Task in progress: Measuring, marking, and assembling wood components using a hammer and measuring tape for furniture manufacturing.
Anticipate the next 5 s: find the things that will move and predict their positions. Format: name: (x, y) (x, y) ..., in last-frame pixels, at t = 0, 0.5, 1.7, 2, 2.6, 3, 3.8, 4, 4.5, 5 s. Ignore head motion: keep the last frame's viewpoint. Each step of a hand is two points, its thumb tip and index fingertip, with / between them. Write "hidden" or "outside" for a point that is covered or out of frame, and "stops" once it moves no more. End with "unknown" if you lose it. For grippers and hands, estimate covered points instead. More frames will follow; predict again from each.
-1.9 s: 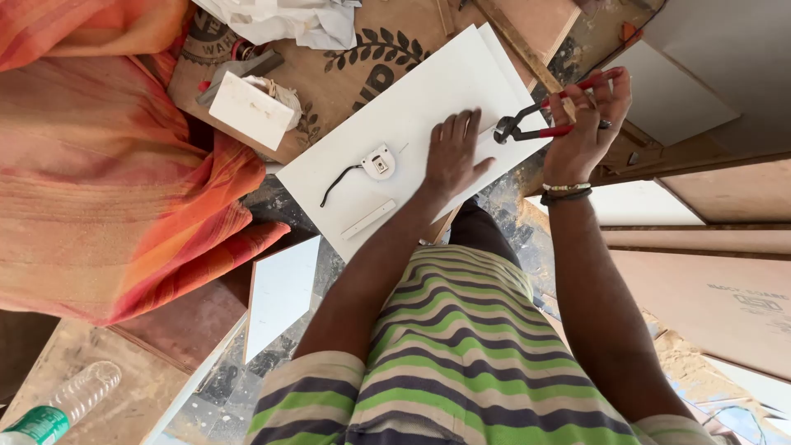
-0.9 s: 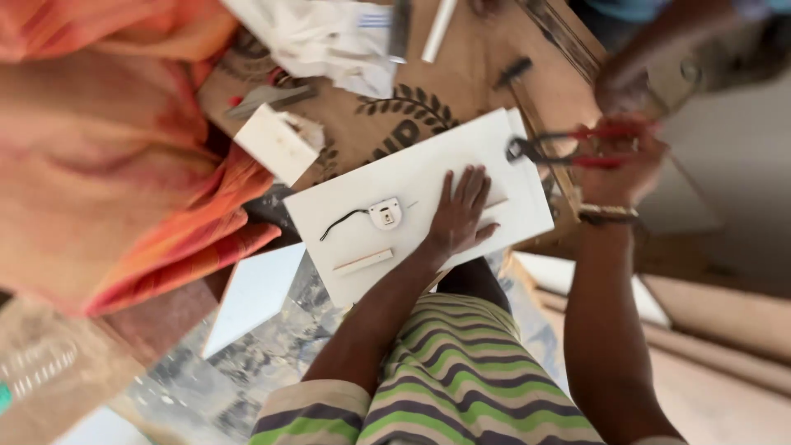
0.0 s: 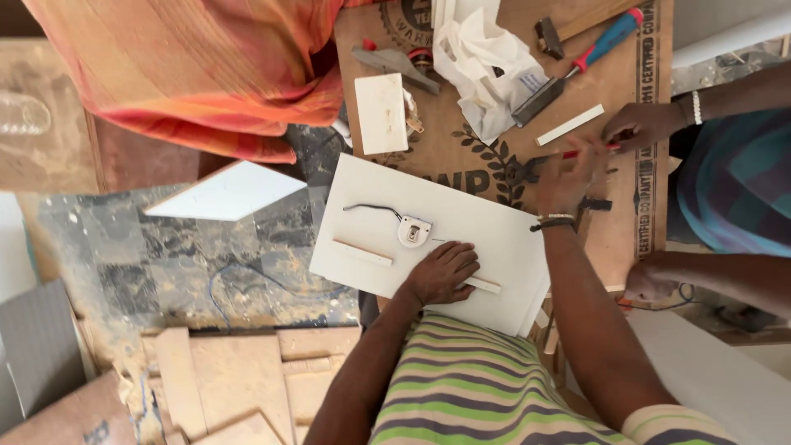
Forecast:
red-handled pincers: (541, 166) (556, 130) stops
wooden-handled hammer: (586, 229) (582, 241) (568, 240) (577, 238) (572, 238) (571, 237) (569, 238) (570, 240) (568, 237) (567, 232)
white glue container with stick: (412, 114) (412, 114) (412, 114) (328, 32) (371, 75) (376, 85) (682, 28) (661, 9) (385, 74) (385, 74)
left hand: (472, 287)/(476, 264) (474, 287)/(480, 264) outside (365, 44)/(273, 9) (414, 101)/(335, 76) (412, 121)/(359, 84) (638, 73)/(662, 11) (638, 64)/outside outside outside
right hand: (555, 153)/(568, 140) (570, 237)/(604, 225) (551, 287)/(563, 289) (551, 281)/(557, 286) (547, 277)/(549, 284) (544, 277)/(546, 283) (543, 275)/(551, 276) (546, 278)/(549, 282) (543, 268)/(548, 275) (538, 267)/(547, 270)

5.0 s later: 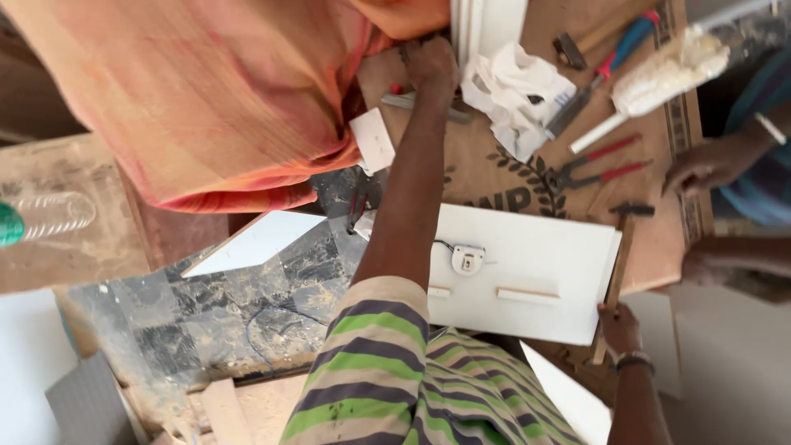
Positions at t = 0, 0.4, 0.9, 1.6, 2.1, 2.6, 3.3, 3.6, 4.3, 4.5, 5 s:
wooden-handled hammer: (619, 265) (614, 272) (617, 267) (635, 304) (618, 328) (605, 343) (578, 333) (580, 336) (562, 340) (560, 336) (574, 330)
left hand: (444, 52)/(444, 54) (429, 56)/(424, 58) (415, 44)/(408, 45) (512, 298)/(515, 288) (556, 286)/(559, 281) (551, 282)/(554, 281) (548, 280)/(553, 277) (549, 281)/(552, 277) (541, 281)/(542, 276) (545, 283)/(545, 279) (551, 290)/(555, 276)
right hand: (599, 305)/(607, 304) (602, 320)/(601, 321) (606, 316)/(604, 316) (617, 359)/(607, 365) (603, 381)/(593, 378) (587, 392)/(579, 388) (570, 395)/(567, 391) (572, 397)/(570, 395) (564, 400)/(564, 390) (563, 393)/(563, 390) (565, 389)/(561, 381)

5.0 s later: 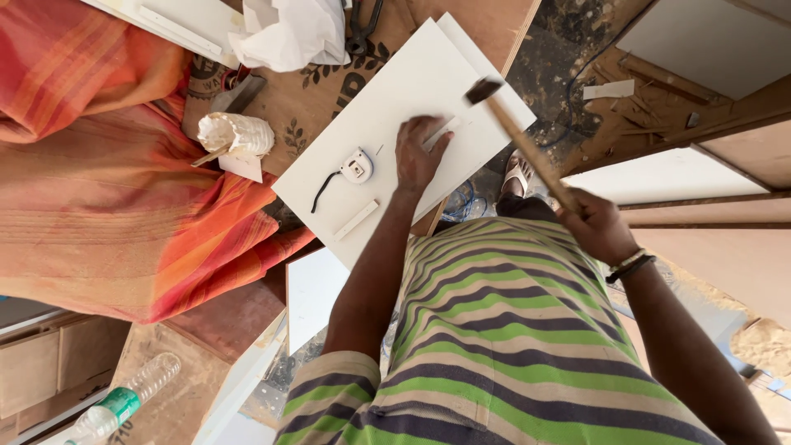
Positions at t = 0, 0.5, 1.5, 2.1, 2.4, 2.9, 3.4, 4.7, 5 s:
wooden-handled hammer: (525, 148) (588, 138) (565, 138) (562, 140) (542, 144) (494, 155) (497, 160) (498, 167) (483, 165)
right hand: (561, 211)/(558, 206) (593, 208)/(585, 195) (577, 208)/(576, 204) (577, 208)/(580, 204) (572, 211)/(576, 207) (550, 211)/(552, 199) (550, 210)/(553, 205) (546, 220)/(549, 212) (537, 212)/(540, 203)

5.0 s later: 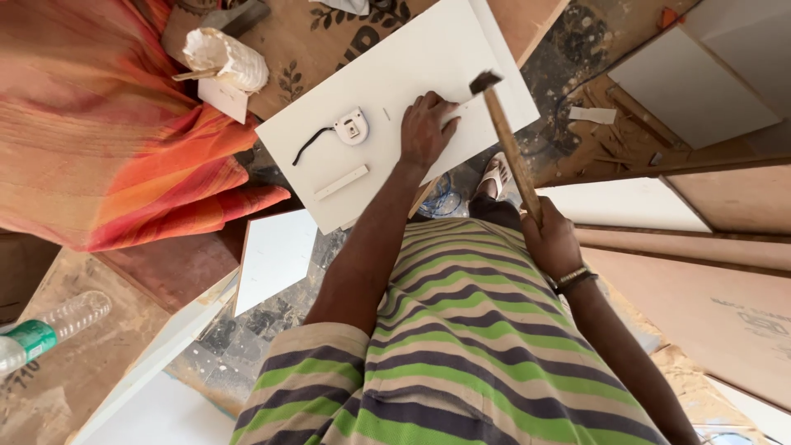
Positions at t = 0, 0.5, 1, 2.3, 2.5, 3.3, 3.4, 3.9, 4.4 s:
wooden-handled hammer: (510, 148) (547, 151) (524, 153) (517, 147) (502, 147) outside stops
tape measure: (351, 127) (351, 127) (351, 127) (351, 127) (351, 127) (423, 111) (434, 101) (411, 34) (424, 25)
left hand: (456, 122)/(453, 108) (436, 140)/(430, 118) (436, 138)/(431, 123) (435, 137)/(430, 124) (434, 139)/(429, 124) (440, 121)/(436, 99) (444, 117)/(439, 97) (421, 53)/(428, 48) (432, 48)/(440, 43)
right hand: (527, 214)/(530, 206) (548, 227)/(545, 218) (538, 222)/(540, 213) (533, 211)/(534, 207) (521, 207)/(529, 217) (440, 128)/(440, 123) (461, 124)/(462, 124) (476, 119)/(483, 122) (475, 125)/(482, 132)

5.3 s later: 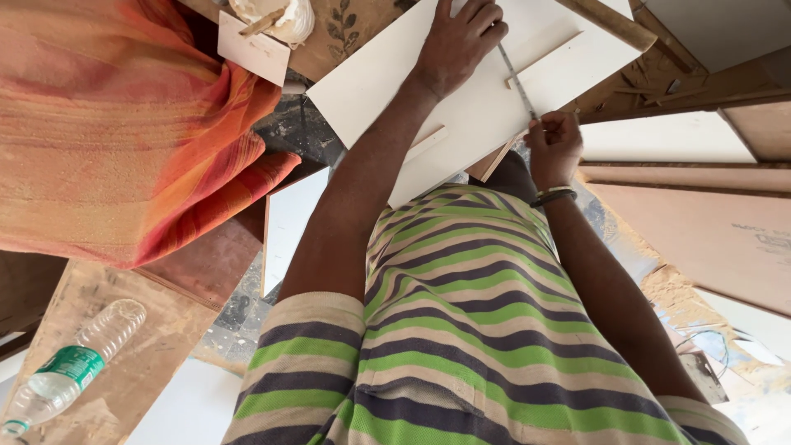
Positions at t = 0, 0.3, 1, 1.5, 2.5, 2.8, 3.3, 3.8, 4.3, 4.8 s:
tape measure: (476, 15) (473, 11) (539, 144) (553, 197) (535, 169) stops
left hand: (484, 35)/(494, 25) (484, 33)/(492, 25) (500, 130)/(500, 125) (486, 101)/(478, 85) (483, 89)/(470, 78) stops
right hand: (533, 122)/(542, 120) (539, 117)/(548, 116) (562, 135)/(545, 119) (537, 163)/(529, 176) (519, 147)/(515, 165) stops

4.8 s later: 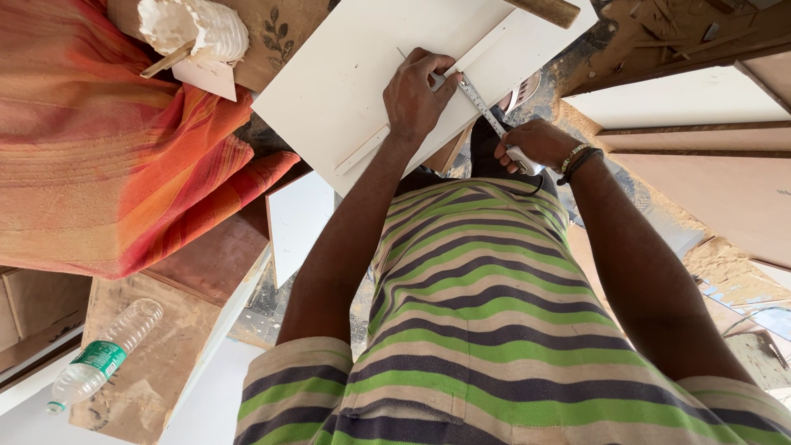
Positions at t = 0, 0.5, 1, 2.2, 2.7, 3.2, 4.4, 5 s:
wooden-handled hammer: (539, 7) (539, 7) (539, 7) (624, 67) (679, 64) (654, 66) (568, 195) (540, 223)
tape measure: (522, 158) (634, 151) outside outside stops
small nail: (400, 52) (400, 52) (400, 52) (400, 52) (400, 52) (400, 52) (449, 187) (447, 180)
left hand: (462, 77)/(450, 68) (469, 76)/(465, 70) (416, 107)/(411, 99) unknown
right hand: (505, 137)/(501, 157) (621, 124)/(604, 133) outside (667, 133)/(655, 122) (685, 151)/(673, 137) (669, 150)/(659, 135) (598, 204)/(583, 195) (574, 221)/(576, 213)

